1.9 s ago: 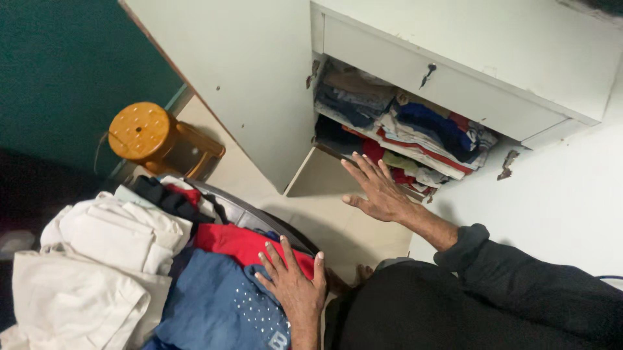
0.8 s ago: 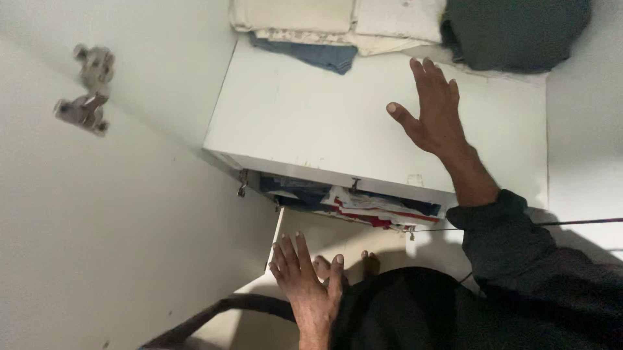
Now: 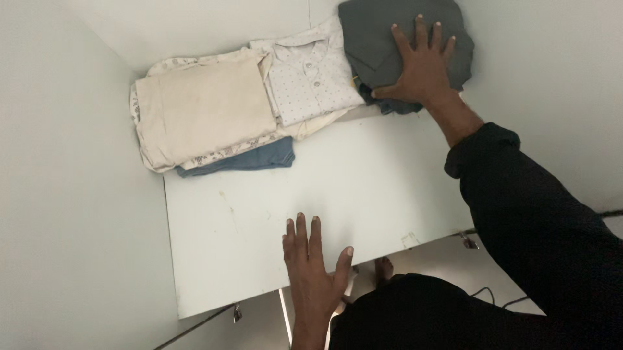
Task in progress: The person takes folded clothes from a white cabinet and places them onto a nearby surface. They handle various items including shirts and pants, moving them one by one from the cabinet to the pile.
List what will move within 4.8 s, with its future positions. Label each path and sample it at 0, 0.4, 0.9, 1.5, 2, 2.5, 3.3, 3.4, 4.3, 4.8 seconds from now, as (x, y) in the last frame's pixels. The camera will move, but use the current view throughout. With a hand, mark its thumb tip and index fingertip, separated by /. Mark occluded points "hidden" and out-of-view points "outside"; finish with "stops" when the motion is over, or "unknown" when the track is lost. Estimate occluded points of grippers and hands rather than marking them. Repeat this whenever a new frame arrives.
folded dark grey garment: (404, 49) (399, 52) (398, 44) (396, 36) (400, 37) (400, 31) (387, 67) (390, 64) (371, 82) (341, 168)
left hand: (349, 249)/(313, 221) (357, 225)/(322, 201) (371, 193)/(339, 170) (375, 193)/(345, 171) (367, 194)/(339, 177) (367, 197)/(338, 180) (352, 164)/(332, 153) (351, 171)/(330, 159) (348, 184)/(326, 168) (328, 204)/(285, 193)
right hand: (381, 94)/(396, 29) (391, 53)/(391, 27) (402, 43)/(416, 16) (394, 56)/(394, 16) (404, 37)/(411, 5) (400, 52)/(398, 6) (387, 110)/(385, 69) (383, 123)/(383, 72) (402, 82)/(433, 34) (376, 176)/(369, 126)

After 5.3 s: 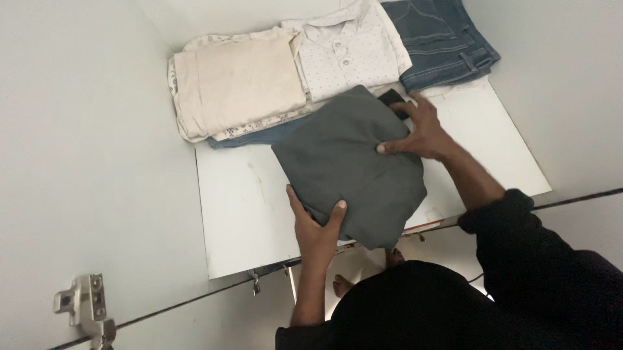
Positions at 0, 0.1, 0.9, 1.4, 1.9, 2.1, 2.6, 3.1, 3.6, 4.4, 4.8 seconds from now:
folded dark grey garment: (350, 167) (351, 167) (323, 223) outside outside outside outside outside outside outside outside
left hand: (345, 204)/(289, 188) (348, 204)/(290, 190) (321, 251)/(272, 246) outside outside outside outside outside outside outside outside
right hand: (381, 154)/(395, 110) (381, 155)/(391, 108) (340, 206)/(332, 168) (310, 324)/(280, 272) outside outside outside outside outside outside outside

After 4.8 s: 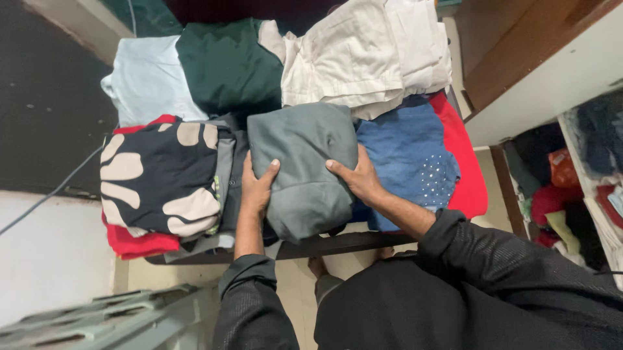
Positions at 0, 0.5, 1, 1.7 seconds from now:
folded dark grey garment: (304, 170) (289, 146) stops
left hand: (277, 161)/(258, 145) (303, 173)/(270, 141) (304, 164)/(280, 128) (304, 160)/(279, 126)
right hand: (329, 162)/(345, 143) (305, 152)/(323, 111) (291, 141)/(300, 107) (300, 154)/(310, 119)

